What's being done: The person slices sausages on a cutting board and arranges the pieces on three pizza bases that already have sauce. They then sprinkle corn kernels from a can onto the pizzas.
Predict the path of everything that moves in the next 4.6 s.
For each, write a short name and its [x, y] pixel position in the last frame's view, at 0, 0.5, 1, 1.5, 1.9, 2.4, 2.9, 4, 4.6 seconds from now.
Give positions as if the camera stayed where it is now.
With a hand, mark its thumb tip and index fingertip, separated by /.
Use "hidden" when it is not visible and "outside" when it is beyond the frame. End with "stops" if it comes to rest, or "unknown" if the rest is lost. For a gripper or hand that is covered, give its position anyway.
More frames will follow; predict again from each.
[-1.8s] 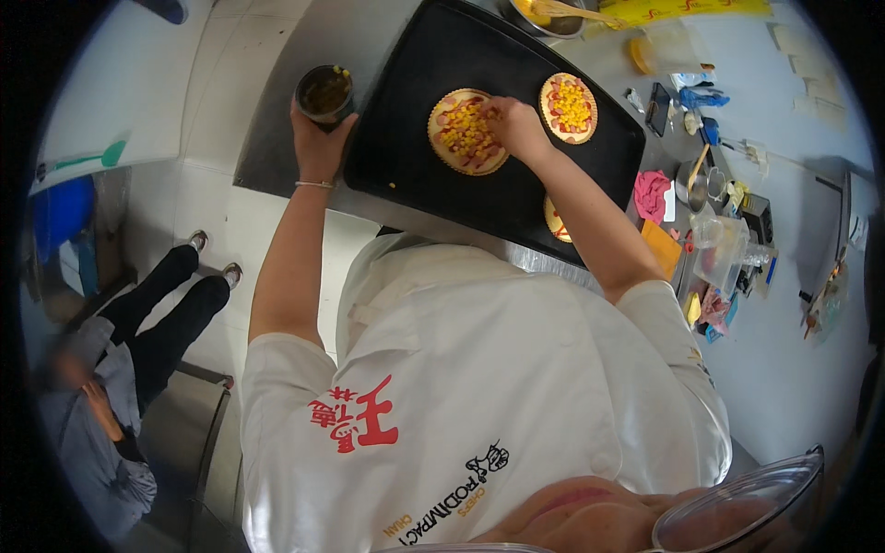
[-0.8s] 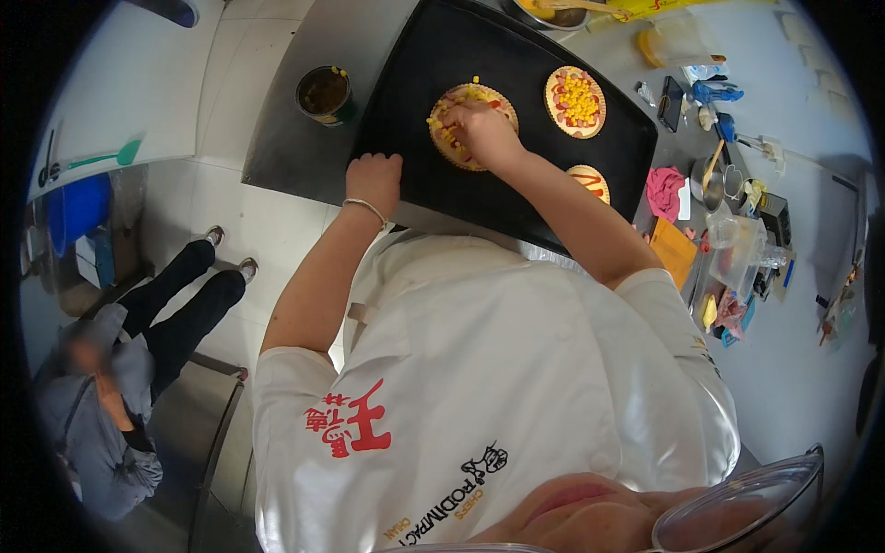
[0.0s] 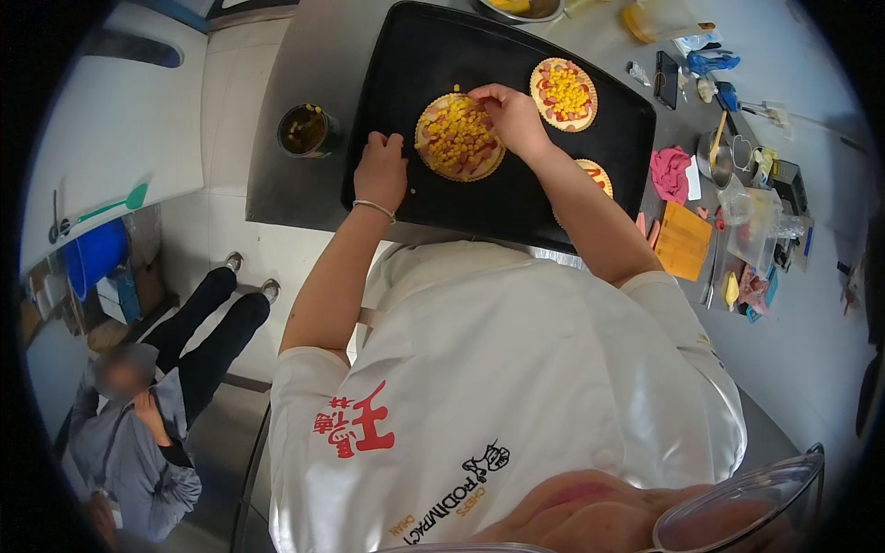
left hand: [400, 156]/[400, 145] [428, 144]/[429, 135] [436, 172]/[436, 148] [450, 152]/[453, 126] [438, 160]/[439, 133] [444, 164]/[449, 138] [439, 168]/[438, 143] [462, 148]/[464, 144] [445, 192]/[451, 160]
right hand: [484, 103]/[473, 94] [476, 107]/[468, 93] [456, 141]/[446, 118] [460, 92]/[456, 85] [454, 101]/[449, 95] [476, 147]/[463, 131] [485, 144]/[476, 133] [500, 151]/[490, 136] [486, 178]/[481, 151]

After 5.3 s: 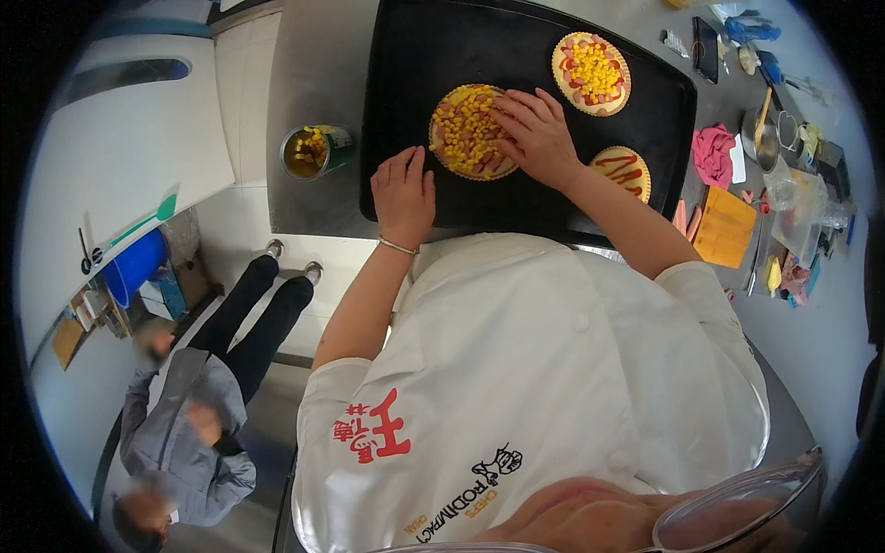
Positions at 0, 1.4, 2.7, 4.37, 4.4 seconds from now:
open corn can: [317, 151] [317, 151] [358, 163] [753, 167] [754, 168]
left hand: [428, 175]/[420, 151] [459, 180]/[463, 149] [397, 161]/[339, 142] [745, 161]/[753, 136] [745, 163]/[754, 138]
right hand: [496, 142]/[491, 116] [500, 135]/[493, 114] [609, 196]/[609, 177] [706, 124]/[697, 109] [707, 124]/[698, 109]

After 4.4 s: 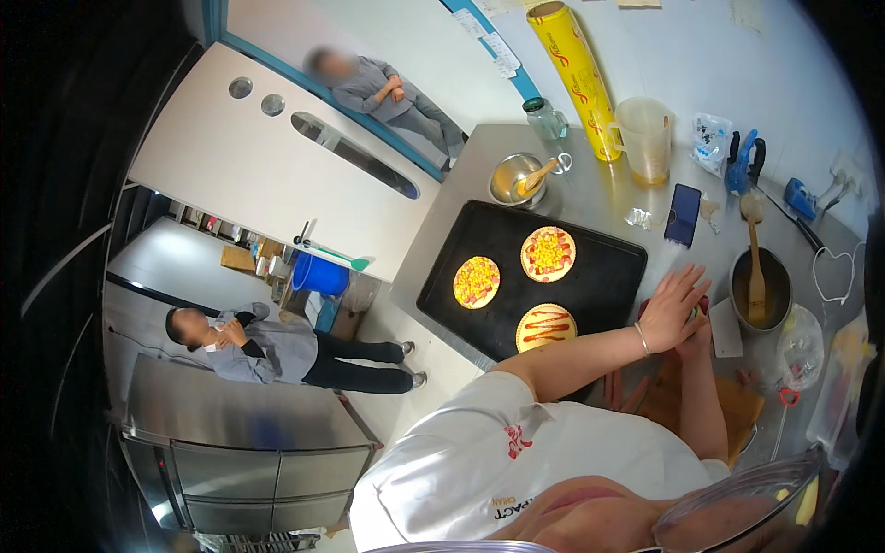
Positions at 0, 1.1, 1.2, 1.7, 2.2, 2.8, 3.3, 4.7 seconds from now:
open corn can: [690, 314] [641, 323] [637, 312] [669, 257] [675, 261] stops
handful of corn kernels: hidden [683, 311] [686, 314] [686, 323] [666, 329] [476, 287] [478, 277] [485, 274]
left hand: [697, 318]/[704, 283] [639, 346]/[637, 301] [640, 339]/[636, 302] [666, 287]/[655, 242] [558, 365]/[561, 344] [441, 317]/[441, 306] [462, 312]/[462, 297] [479, 329]/[485, 310]
right hand: [697, 301]/[683, 286] [695, 294]/[686, 290] [697, 295]/[687, 295] [695, 303]/[689, 315] [676, 305]/[670, 317] [477, 293]/[484, 291] [490, 282]/[489, 277] [504, 273]/[505, 268]

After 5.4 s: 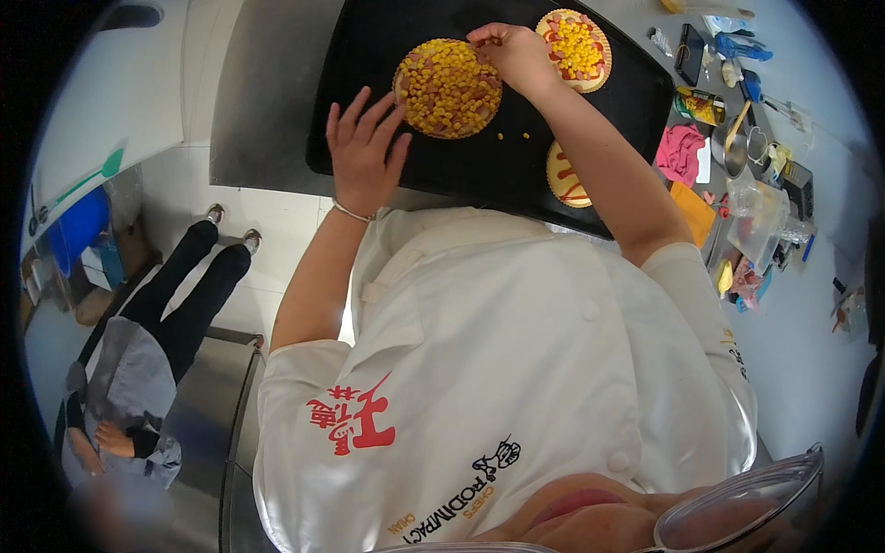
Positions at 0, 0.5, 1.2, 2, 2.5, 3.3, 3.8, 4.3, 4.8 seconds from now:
left hand: [402, 133]/[404, 107] [398, 131]/[401, 105] [460, 95]/[473, 74] [550, 55]/[558, 36] [550, 48]/[559, 26] [548, 46]/[557, 28] [543, 62]/[556, 45] [535, 54]/[549, 32] [533, 59]/[546, 39]
right hand: [474, 48]/[465, 40] [413, 86]/[401, 73] [588, 54]/[581, 36] [579, 70]/[574, 47] [579, 43]/[578, 30] [600, 53]/[598, 33] [591, 76]/[584, 56] [569, 47]/[566, 26] [573, 45]/[569, 23]

